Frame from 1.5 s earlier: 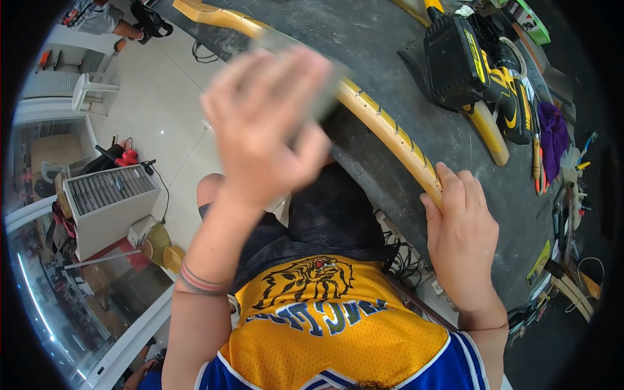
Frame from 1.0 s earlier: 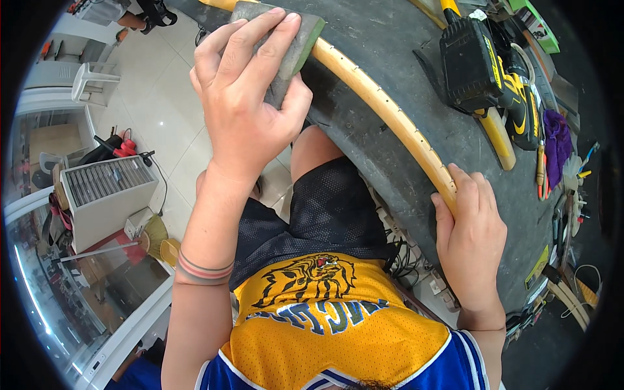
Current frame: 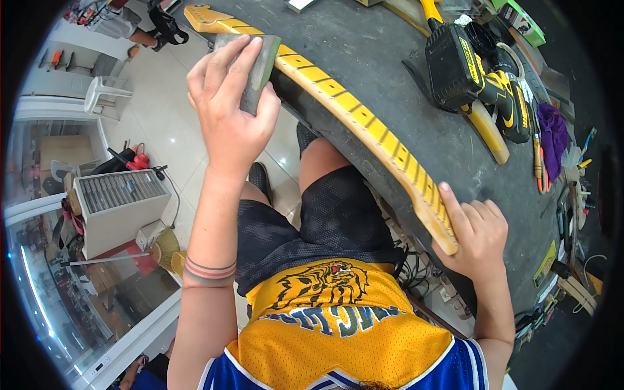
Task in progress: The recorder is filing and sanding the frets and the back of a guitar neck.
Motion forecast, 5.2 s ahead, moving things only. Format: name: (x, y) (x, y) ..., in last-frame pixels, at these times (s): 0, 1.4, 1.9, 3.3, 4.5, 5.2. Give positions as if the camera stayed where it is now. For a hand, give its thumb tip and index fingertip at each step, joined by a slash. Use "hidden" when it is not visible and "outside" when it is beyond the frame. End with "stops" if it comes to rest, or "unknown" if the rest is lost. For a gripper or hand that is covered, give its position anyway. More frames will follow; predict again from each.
maple guitar neck: (336, 101) (307, 72) (322, 92) (328, 94) (322, 80) (328, 83)
gray and green sanding block: (249, 68) (336, 129) (277, 92) (384, 185) (346, 131) (395, 187)
left hand: (260, 85)/(260, 39) (340, 170)/(360, 123) (281, 121)/(292, 72) (372, 226)/(405, 190) (340, 169)/(368, 128) (381, 225)/(414, 192)
right hand: (439, 228)/(446, 178) (424, 216)/(419, 157) (416, 220)/(412, 159) (395, 194)/(397, 129) (393, 195)/(401, 127) (401, 191)/(402, 127)

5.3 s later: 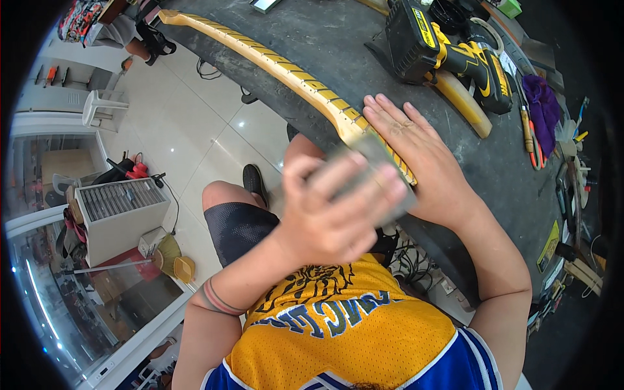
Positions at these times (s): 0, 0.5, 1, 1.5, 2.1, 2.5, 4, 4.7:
maple guitar neck: (291, 75) (294, 76) (287, 75) (294, 81) (290, 82) (292, 82) (288, 65) (293, 49)
gray and green sanding block: (371, 180) (373, 183) (322, 129) (328, 142) (343, 151) (377, 184) (189, 27) (237, 150)
left hand: (357, 217)/(390, 183) (367, 223)/(402, 194) (328, 176)/(349, 128) (322, 183)/(347, 138) (343, 197)/(367, 156) (362, 223)/(396, 191) (196, 37)/(191, 12) (216, 157)/(218, 132)
right hand: (377, 174)/(369, 108) (376, 175)/(369, 107) (374, 178)/(365, 111) (376, 179)/(366, 111) (375, 177)/(363, 110) (375, 177)/(366, 110) (383, 174)/(371, 109) (400, 159)/(393, 107)

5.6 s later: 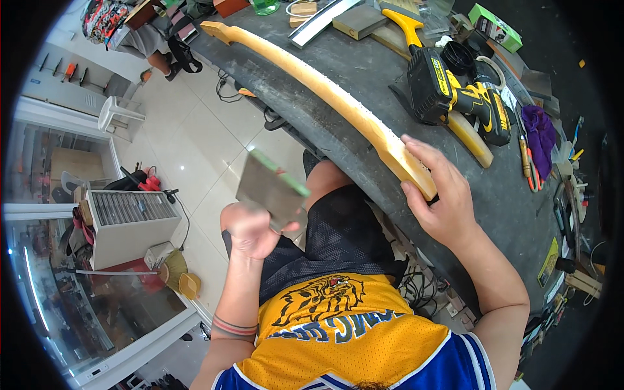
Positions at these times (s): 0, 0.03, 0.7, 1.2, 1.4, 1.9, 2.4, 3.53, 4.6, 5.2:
maple guitar neck: (329, 93) (327, 92) (317, 84) (320, 85) (324, 87) (320, 100) (307, 94) (330, 94) (331, 113) (317, 103)
gray and green sanding block: (272, 188) (277, 189) (363, 201) (371, 218) (362, 206) (290, 136) (320, 133) (370, 146) (308, 102) (259, 72)
left hand: (263, 216)/(276, 173) (269, 216)/(281, 171) (362, 223)/(354, 193) (364, 252)/(384, 189) (342, 237)/(367, 175) (301, 161)/(286, 111) (332, 166)/(336, 115) (358, 162)/(368, 122) (304, 129)/(319, 92) (258, 85)/(262, 57)
right hand: (407, 183)/(407, 142) (409, 182)/(409, 142) (408, 197)/(400, 172) (398, 205)/(398, 184) (404, 194)/(403, 156) (403, 191)/(389, 146) (406, 203)/(383, 152) (412, 197)/(404, 144) (411, 206)/(390, 149) (409, 201)/(389, 150)

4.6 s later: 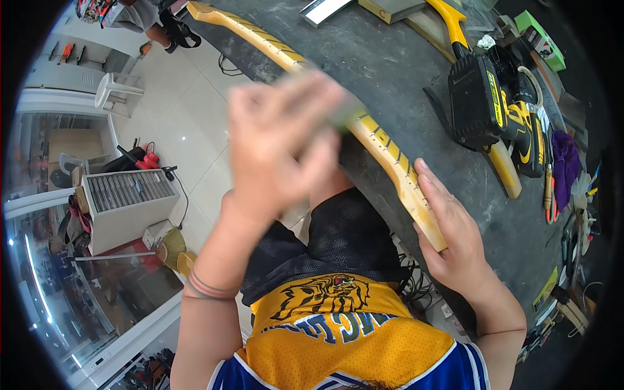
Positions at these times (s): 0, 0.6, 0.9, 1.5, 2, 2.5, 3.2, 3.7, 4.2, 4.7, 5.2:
maple guitar neck: (349, 112) (332, 98) (330, 90) (321, 88) (328, 99) (325, 93) (326, 95) (334, 110) (334, 115) (340, 113) (302, 46)
gray and green sanding block: (322, 102) (262, 56) (236, 37) (219, 26) (226, 35) (358, 165) (367, 172) (416, 244) (381, 219) (390, 219) (462, 27)
left hand: (315, 135)/(337, 91) (258, 72)/(264, 38) (236, 41)/(239, 14) (222, 26)/(222, 9) (229, 41)/(229, 17) (356, 195)/(380, 151) (361, 204)/(386, 160) (396, 269)/(434, 238) (379, 251)/(409, 219) (377, 242)/(404, 213) (460, 97)/(474, 31)
right hand: (427, 229)/(417, 171) (426, 223)/(415, 171) (426, 221)/(418, 168) (422, 222)/(416, 171) (423, 228)/(412, 173) (423, 225)/(412, 171) (414, 230)/(414, 174) (412, 224)/(412, 160) (409, 219)/(409, 159) (404, 218)/(415, 157) (407, 221)/(419, 160)

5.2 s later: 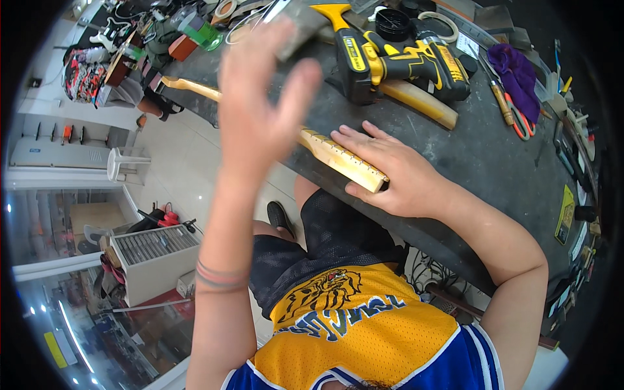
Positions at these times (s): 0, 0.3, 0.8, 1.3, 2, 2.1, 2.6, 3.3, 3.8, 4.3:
maple guitar neck: (216, 96) (262, 119) (266, 123) (269, 123) (267, 121) (266, 121) (269, 124) (280, 129) stops
gray and green sanding block: (297, 24) (278, 50) stops
left hand: (313, 72)/(291, 25) (375, 213)/(379, 172) (371, 217)/(374, 177) (372, 217)/(378, 184) (330, 179)/(334, 153) (323, 173)/(327, 147) (308, 163)/(301, 126) (297, 162)/(318, 137) (261, 137)/(272, 106) (253, 130)/(248, 92)
right hand: (349, 188)/(336, 134) (355, 187)/(332, 152) (356, 187)/(339, 138) (358, 189)/(338, 139) (360, 195)/(335, 138) (361, 194)/(335, 139) (361, 195)/(339, 140) (365, 191)/(335, 139) stops

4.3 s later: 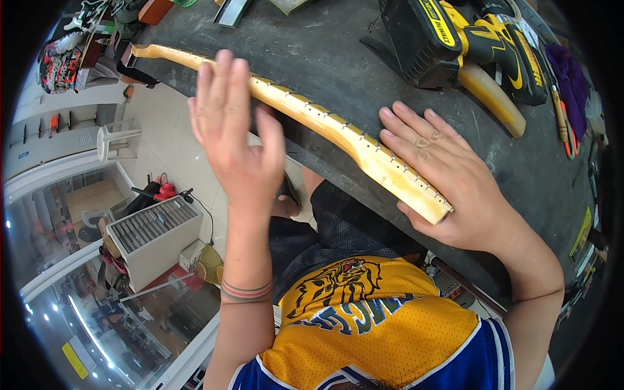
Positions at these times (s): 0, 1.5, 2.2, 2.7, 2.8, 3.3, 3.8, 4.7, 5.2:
maple guitar neck: (291, 103) (122, 201) (315, 200) (335, 120) (338, 119) (332, 115) (338, 125) (292, 115) (302, 123)
gray and green sanding block: (290, 4) (290, 4) (290, 4) (290, 4) (290, 4) (290, 4) outside (206, 161) (236, 193)
left hand: (254, 107)/(245, 54) (151, 230)/(155, 174) (296, 226)/(304, 172) (315, 127)/(317, 105) (305, 116)/(309, 96) (414, 200)/(449, 170) outside (230, 178)/(198, 114) (200, 182)/(200, 134)
right hand: (410, 200)/(383, 133) (378, 285)/(363, 273) (459, 238)/(464, 213) (482, 228)/(483, 197) (485, 231)/(486, 197) (489, 242)/(478, 187) (477, 236)/(476, 186) (442, 231)/(436, 172) (437, 229)/(441, 170)

